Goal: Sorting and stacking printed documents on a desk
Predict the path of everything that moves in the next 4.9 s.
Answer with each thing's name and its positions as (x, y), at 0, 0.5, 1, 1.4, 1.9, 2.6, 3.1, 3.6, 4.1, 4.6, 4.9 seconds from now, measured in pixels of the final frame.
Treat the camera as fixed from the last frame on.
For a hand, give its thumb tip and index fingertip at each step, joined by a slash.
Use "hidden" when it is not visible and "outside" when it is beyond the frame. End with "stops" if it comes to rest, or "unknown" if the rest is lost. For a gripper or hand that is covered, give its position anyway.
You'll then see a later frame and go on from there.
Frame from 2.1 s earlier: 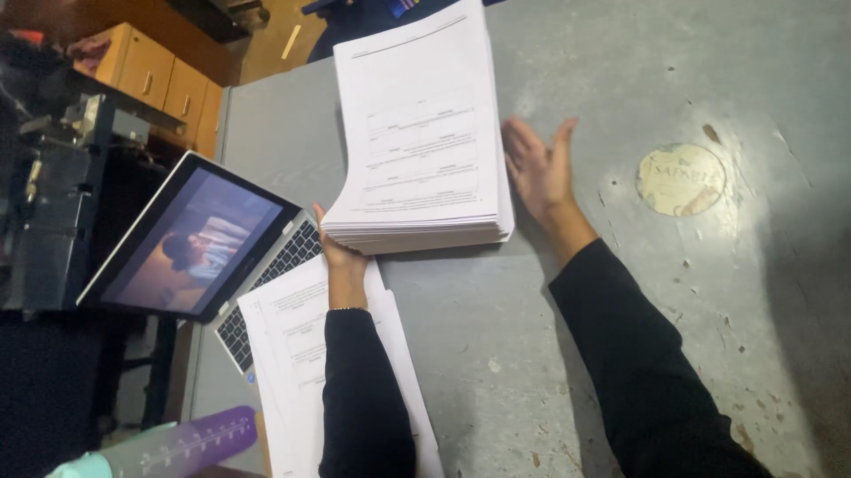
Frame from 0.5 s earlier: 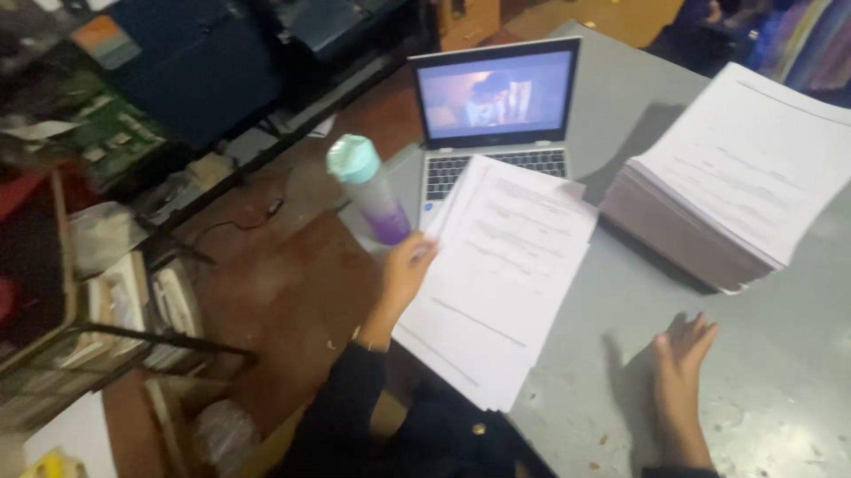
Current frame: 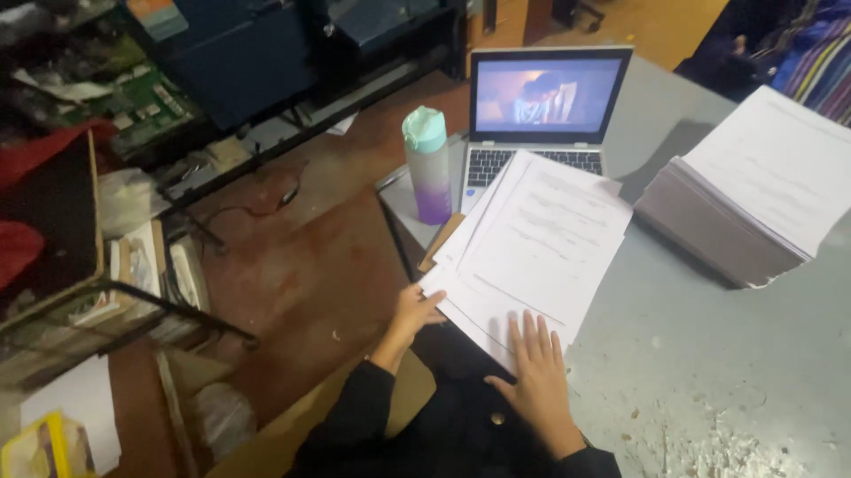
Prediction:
loose pile of printed sheets: (529, 263) (547, 322) (561, 352) (558, 342) (544, 275) (536, 254) (531, 241) (537, 253) stops
folded printed sheet: hidden hidden hidden hidden hidden hidden (542, 213) (552, 224) (557, 243) (662, 387) (721, 404)
left hand: (445, 293)/(441, 289) (424, 306)/(467, 333) (497, 346)/(492, 331) (502, 354)/(490, 323) (488, 291)/(477, 268) (488, 258)/(463, 236) (476, 240)/(464, 211) (496, 254)/(486, 238) (512, 263)/(499, 235) (598, 409)/(589, 359) (629, 441)/(623, 427)
right hand: (492, 375)/(514, 316) (576, 441)/(551, 398) outside/(566, 442) (567, 469)/(557, 435) (615, 420)/(633, 390) (587, 295)/(594, 270) (570, 299)/(593, 280) (565, 310)/(586, 292) (586, 314)/(609, 299) (708, 469)/(719, 466) outside

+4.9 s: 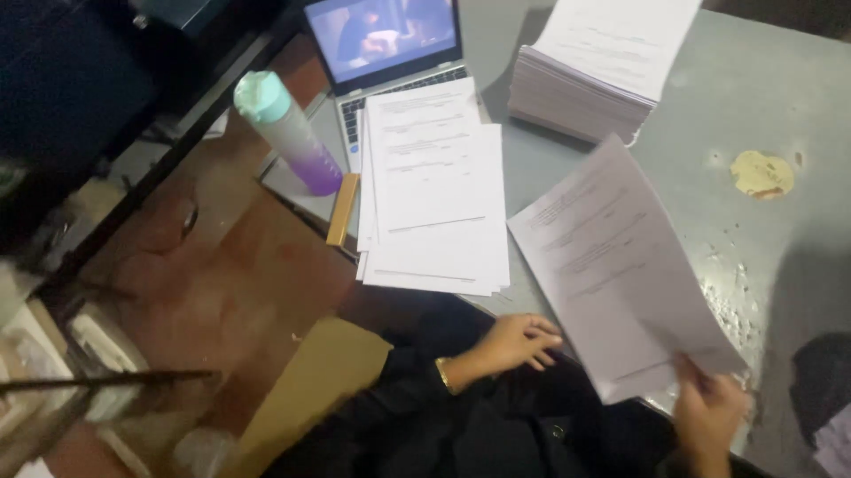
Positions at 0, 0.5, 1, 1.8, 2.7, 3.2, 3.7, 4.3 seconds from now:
folded printed sheet: (622, 272) (621, 324) (618, 349) (602, 328) (627, 312) (635, 293) (653, 274) (659, 261)
left hand: (556, 335)/(551, 325) (504, 297)/(514, 273) (528, 293)/(540, 302) (516, 293)/(529, 299) (517, 291)/(542, 298) (532, 284)/(530, 275) (530, 289)/(518, 267) (532, 284)/(526, 257)
right hand: (677, 362)/(686, 389) (725, 413)/(689, 375) (734, 423)/(695, 380) (680, 388)/(673, 358) (686, 380)/(676, 354) (689, 371)/(703, 357) (683, 360)/(718, 378) (684, 353)/(738, 376)

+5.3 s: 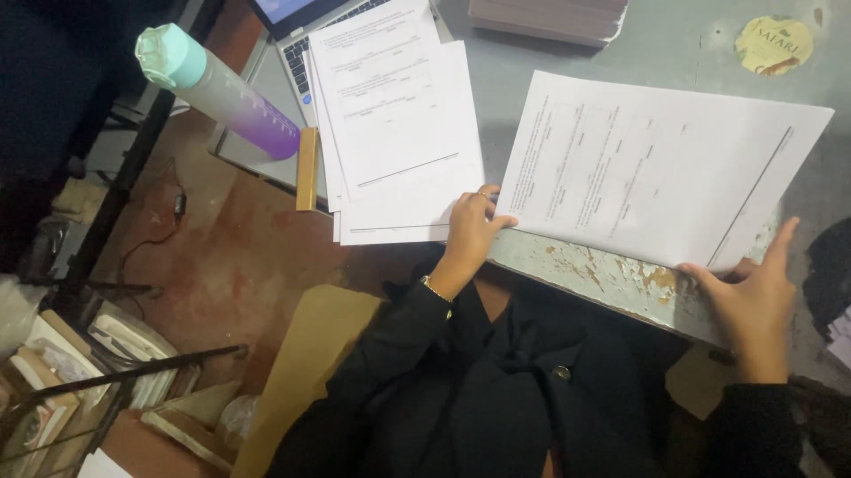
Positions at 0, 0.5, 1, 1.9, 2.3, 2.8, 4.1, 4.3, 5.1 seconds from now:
folded printed sheet: (652, 173) (645, 177) (646, 181) (618, 183) (611, 173) (619, 168) (618, 175) (636, 173) (657, 151)
left hand: (515, 220)/(493, 223) (518, 227)/(532, 210) (533, 243)/(555, 238) (545, 257)/(555, 249) (542, 266)/(554, 248) (557, 292)/(566, 252) (570, 298)/(565, 253) (581, 300)/(575, 240) (566, 248)/(532, 193)
right hand: (682, 263)/(804, 218) (684, 266)/(806, 219) (685, 267)/(805, 220) (563, 282)/(556, 251) (556, 286)/(557, 253) (568, 288)/(580, 249) (697, 298)/(711, 267) (618, 276)/(624, 242) (597, 244)/(601, 216)

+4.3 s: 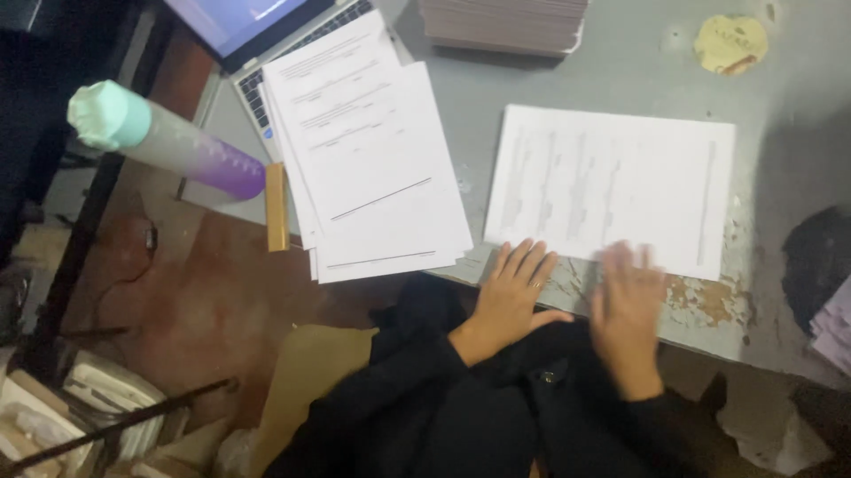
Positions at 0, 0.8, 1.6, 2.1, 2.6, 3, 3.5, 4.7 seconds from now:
folded printed sheet: (612, 190) (620, 167) (605, 165) (594, 146) (591, 138) (559, 207) (635, 224) (765, 104)
folded printed sheet: (350, 122) (350, 122) (350, 122) (350, 122) (350, 122) (350, 122) (353, 121) (547, 207)
left hand: (569, 316)/(557, 255) (549, 266)/(510, 210) (566, 275)/(531, 219) (546, 260)/(519, 214) (550, 257)/(518, 213) (538, 290)/(516, 239) (362, 216)/(338, 198) (556, 299)/(554, 294)
right hand: (604, 287)/(606, 253) (579, 256)/(581, 227) (628, 267)/(623, 241) (562, 247)/(566, 214) (645, 245)/(651, 218) (615, 274)/(611, 243) (651, 242)/(673, 222) (620, 293)/(630, 273)

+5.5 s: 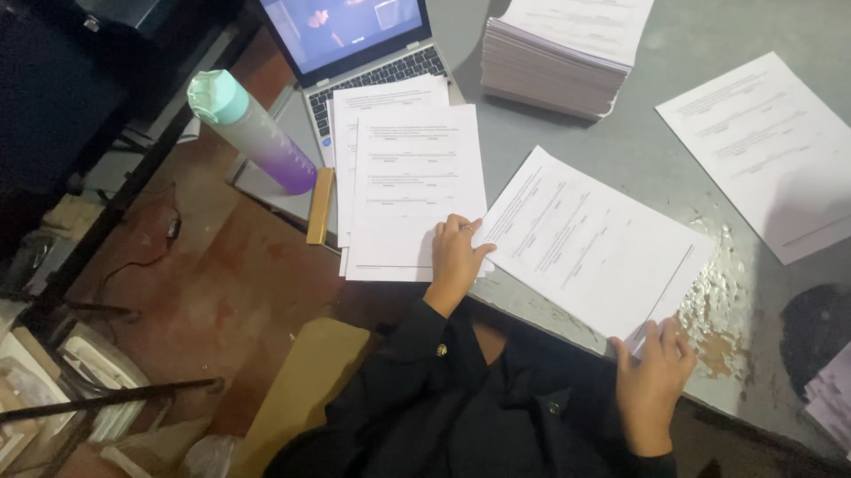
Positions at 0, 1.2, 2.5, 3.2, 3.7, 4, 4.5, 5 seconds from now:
folded printed sheet: (596, 246) (587, 296) (604, 279) (635, 243) stops
left hand: (494, 248)/(478, 220) (485, 256)/(485, 266) (491, 253)/(494, 245) (519, 257)/(496, 241) (516, 260)/(509, 239) (516, 260)/(507, 241) (518, 258)/(505, 231) (514, 261)/(547, 244)
right hand: (615, 344)/(648, 325) (672, 351)/(654, 338) (688, 388)/(670, 338) (663, 335)/(709, 369) (664, 336)/(705, 369) (654, 333)/(707, 338) (651, 333)/(745, 313) (648, 329)/(750, 311)

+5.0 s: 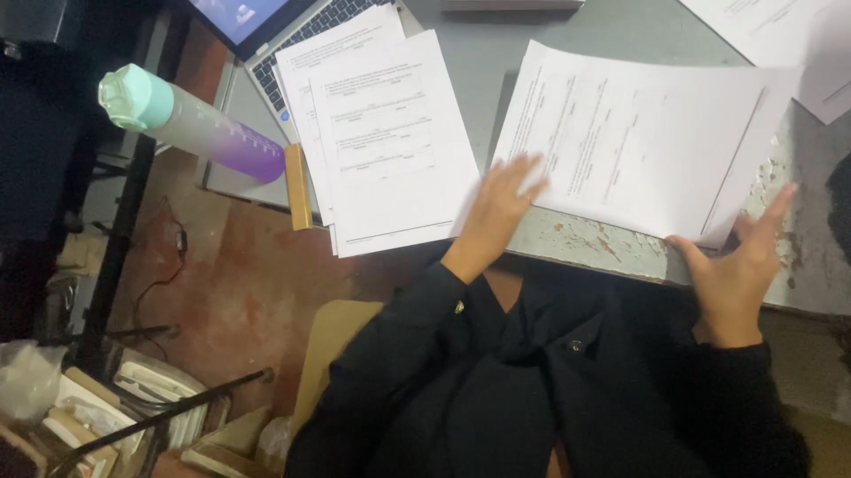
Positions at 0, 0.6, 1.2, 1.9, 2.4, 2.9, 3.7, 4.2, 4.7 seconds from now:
folded printed sheet: (645, 139) (622, 150) (624, 148) (624, 154) (625, 157) (630, 184) (625, 204) (607, 160) (548, 139)
left hand: (510, 195)/(541, 169) (543, 215)/(553, 205) (552, 213)/(552, 205) (553, 212)/(545, 216) (553, 212)/(544, 216) (558, 217)/(560, 222) (515, 227)/(509, 227) (470, 181)/(469, 182) (493, 186)/(494, 197)
right hand: (669, 237)/(787, 193) (594, 232)/(589, 222) (590, 218)/(586, 216) (582, 219)/(580, 219) (581, 218)/(580, 220) (581, 228)/(582, 225) (568, 243)/(565, 240) (552, 208)/(550, 204) (515, 202)/(517, 195)

